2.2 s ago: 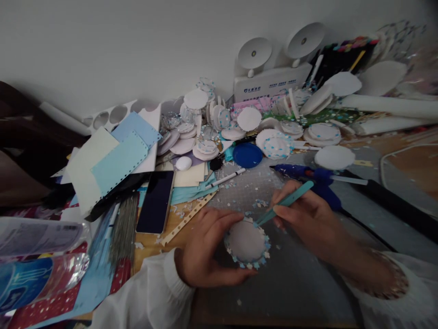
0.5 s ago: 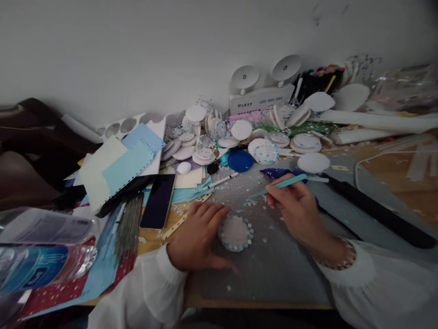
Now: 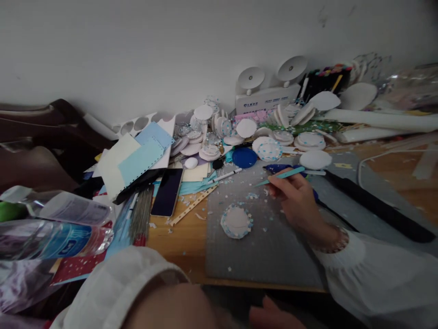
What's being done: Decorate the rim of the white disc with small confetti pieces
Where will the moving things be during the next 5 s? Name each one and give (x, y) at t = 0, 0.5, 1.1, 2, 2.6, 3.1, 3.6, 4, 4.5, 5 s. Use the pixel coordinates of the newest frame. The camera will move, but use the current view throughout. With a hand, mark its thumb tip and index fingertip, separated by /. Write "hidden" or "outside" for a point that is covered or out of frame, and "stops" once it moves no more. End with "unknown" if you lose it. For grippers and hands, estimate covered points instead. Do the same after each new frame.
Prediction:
teal tweezers: (281, 176) (282, 177) (283, 180) (274, 183) (257, 213) (278, 184) (269, 188) (253, 198) (261, 190) (258, 195)
right hand: (268, 175)/(276, 181) (268, 177)/(276, 182) (266, 185)/(268, 187) (262, 187)/(262, 187) (254, 211)/(241, 207) (261, 188)/(263, 183) (255, 189)/(255, 187) (245, 198)/(243, 200) (251, 192)/(253, 191) (249, 199)/(252, 197)

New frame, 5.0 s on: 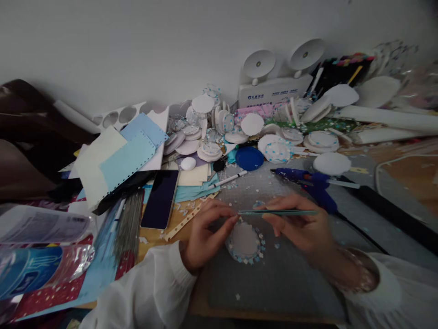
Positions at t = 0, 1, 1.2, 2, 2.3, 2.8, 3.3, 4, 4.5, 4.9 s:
teal tweezers: (277, 213) (277, 211) (279, 208) (248, 224) (236, 230) (231, 255) (220, 242) (227, 243) stops
blue hot glue gun: (308, 182) (308, 182) (308, 182) (308, 182) (308, 182) (308, 182) (308, 181) (298, 195) (297, 199) (296, 200)
left hand: (237, 217)/(239, 218) (237, 218)/(241, 221) (237, 219)/(242, 221) (241, 230)/(247, 228) (237, 240)/(241, 251) (231, 228)/(231, 244) (230, 215)/(223, 231) (235, 220)/(227, 234) (237, 222)/(229, 237) (237, 223)/(229, 238)
right hand: (265, 216)/(268, 215) (264, 215)/(269, 216) (266, 211)/(271, 213) (334, 256)/(321, 246) (248, 271)/(245, 276) (294, 230)/(288, 230) (307, 193)/(317, 194) (290, 207)/(303, 214) (292, 209)/(302, 217) (291, 209)/(301, 219)

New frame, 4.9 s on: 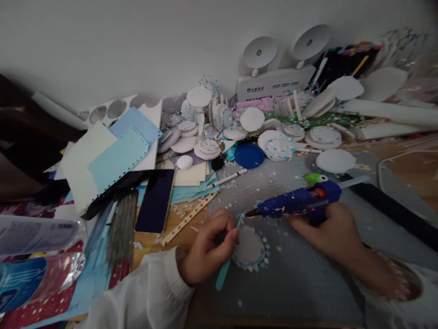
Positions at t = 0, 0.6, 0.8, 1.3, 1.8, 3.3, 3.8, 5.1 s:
teal tweezers: (229, 255) (229, 256) (229, 256) (229, 258) (232, 256) (305, 209) (305, 206) (292, 208)
blue hot glue gun: (301, 202) (303, 203) (303, 203) (307, 202) (320, 186) stops
left hand: (239, 229)/(231, 244) (240, 230)/(230, 246) (240, 231)/(230, 247) (240, 232)/(231, 249) (238, 227)/(238, 244) (251, 230)/(252, 233) (245, 222)/(245, 229) (247, 223)/(248, 228)
right hand: (295, 211)/(306, 221) (296, 211)/(307, 224) (296, 211)/(305, 220) (295, 205)/(300, 197) (316, 193)/(323, 187) (297, 208)/(288, 213) (296, 204)/(291, 210) (280, 210)/(281, 213)

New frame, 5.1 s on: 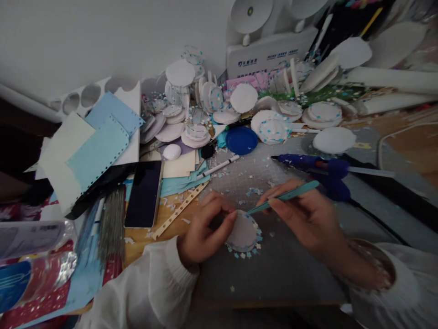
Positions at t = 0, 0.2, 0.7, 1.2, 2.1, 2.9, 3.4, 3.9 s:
white disc with confetti rim: (242, 233) (243, 233) (243, 232) (242, 234) (254, 249) stops
teal tweezers: (283, 197) (285, 196) (277, 196) (276, 195) (279, 190) (258, 193) (264, 190) (259, 199)
left hand: (236, 214)/(237, 219) (235, 213)/(236, 219) (236, 214)/(237, 219) (236, 215)/(237, 220) (243, 227)/(242, 233) (207, 193)/(218, 196) stops
right hand: (270, 200)/(271, 203) (275, 197)/(275, 199) (268, 197)/(266, 199) (266, 195)/(264, 201) (260, 192)/(266, 192) (250, 194)/(253, 196) (252, 192)/(257, 194) (247, 199)/(249, 201)

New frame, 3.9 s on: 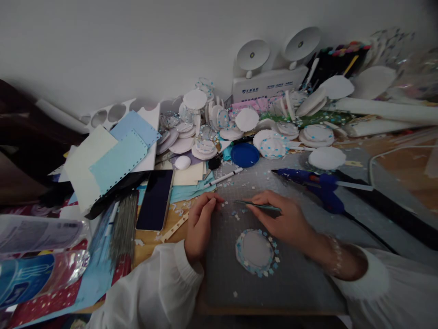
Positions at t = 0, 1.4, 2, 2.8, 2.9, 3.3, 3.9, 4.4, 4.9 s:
teal tweezers: (261, 207) (271, 208) (274, 206) (265, 231) (254, 255) (206, 301) (208, 285) (224, 267) (238, 303)
blue hot glue gun: (313, 183) (313, 183) (313, 183) (313, 183) (313, 183) (313, 183) (313, 183) (334, 177) (339, 214)
left hand: (215, 198)/(223, 202) (237, 216)/(238, 219) (238, 217)/(240, 218) (241, 224)/(248, 225) (250, 239)/(256, 246) (195, 253)/(204, 268) (207, 239)/(210, 265) (233, 216)/(232, 250) (268, 233)/(252, 276)
right hand: (251, 206)/(252, 208) (267, 206)/(278, 210) (267, 206)/(277, 210) (286, 247)/(273, 259) (276, 276)/(261, 288) (306, 251)/(310, 267) (308, 216)/(320, 224) (311, 191)/(326, 185) (316, 228)/(329, 230)

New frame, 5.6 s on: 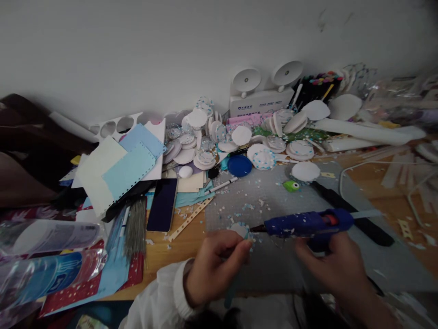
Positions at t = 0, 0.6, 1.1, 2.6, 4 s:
white disc with confetti rim: (239, 237) (239, 237) (239, 237) (234, 233) (233, 229)
teal tweezers: (233, 286) (235, 295) (223, 278) (270, 196) (263, 207)
blue hot glue gun: (310, 225) (314, 210) (309, 205) stops
left hand: (251, 240)/(244, 269) (254, 245)/(248, 272) (220, 235)/(229, 253) (240, 261)/(236, 214) (238, 254)/(233, 219)
right hand: (296, 235)/(306, 237) (300, 217)/(312, 210) (317, 221)/(329, 217) (262, 194)/(265, 196) (254, 206)/(259, 207)

